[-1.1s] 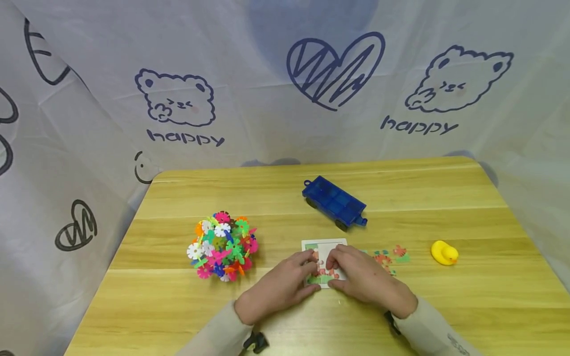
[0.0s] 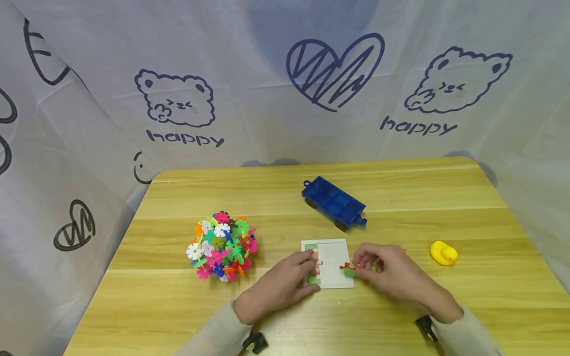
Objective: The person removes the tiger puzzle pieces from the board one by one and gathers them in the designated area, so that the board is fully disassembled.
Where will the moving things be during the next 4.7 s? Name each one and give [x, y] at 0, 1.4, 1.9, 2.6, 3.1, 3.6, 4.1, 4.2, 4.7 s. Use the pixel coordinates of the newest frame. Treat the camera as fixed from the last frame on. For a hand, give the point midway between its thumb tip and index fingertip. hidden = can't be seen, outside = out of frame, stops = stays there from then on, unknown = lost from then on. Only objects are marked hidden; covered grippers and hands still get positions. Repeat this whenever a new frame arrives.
green and orange puzzle edge piece: [349, 270] [409, 278] [409, 273] stops
right hand: [349, 264] [401, 269] [405, 261] [354, 252] [316, 242] [309, 244] stops

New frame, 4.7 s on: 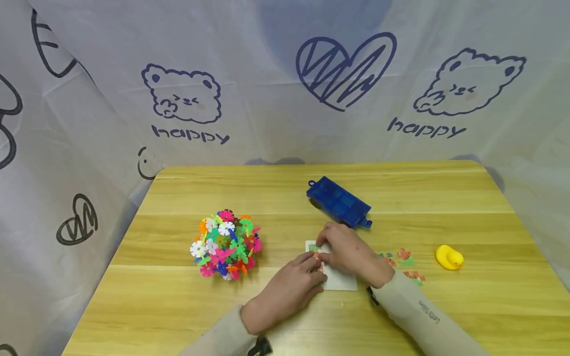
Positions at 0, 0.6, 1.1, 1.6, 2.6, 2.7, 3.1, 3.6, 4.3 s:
light green and orange puzzle corner piece: [314, 249] [315, 249] [314, 249] [316, 250] [316, 249] [318, 248] [340, 254] [360, 276] [374, 303]
right hand: [314, 246] [314, 247] [313, 248] [315, 249] [315, 246] [318, 245] [339, 252] [358, 273] [370, 300]

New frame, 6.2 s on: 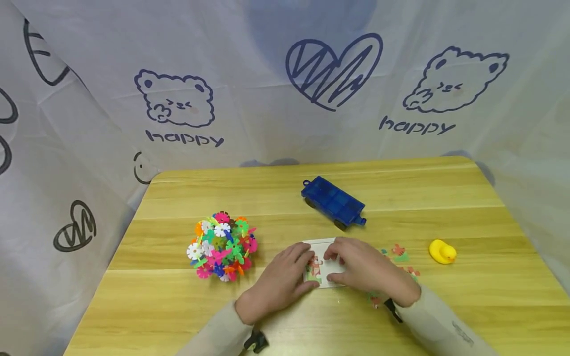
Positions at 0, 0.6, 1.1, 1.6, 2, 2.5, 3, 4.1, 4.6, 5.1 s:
orange and white tiger puzzle piece: [314, 262] [313, 263] [313, 261] [352, 261] [372, 270] [388, 289] [393, 295] stops
right hand: [323, 265] [315, 261] [317, 256] [351, 256] [367, 266] [380, 283] [388, 287] [371, 276] [341, 271] [317, 269]

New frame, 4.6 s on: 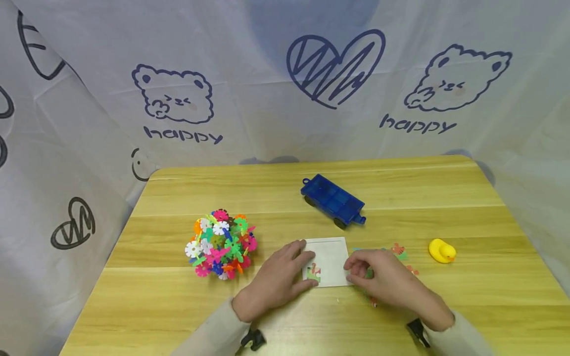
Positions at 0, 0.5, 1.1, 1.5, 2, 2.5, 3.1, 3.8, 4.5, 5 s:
grass green puzzle corner piece: [313, 275] [313, 275] [312, 274] [312, 274] [312, 275] [324, 268] [357, 267] [382, 275] [405, 282] [411, 289]
right hand: [340, 270] [316, 268] [312, 268] [311, 268] [310, 264] [320, 257] [353, 257] [374, 262] [396, 269] [403, 276]

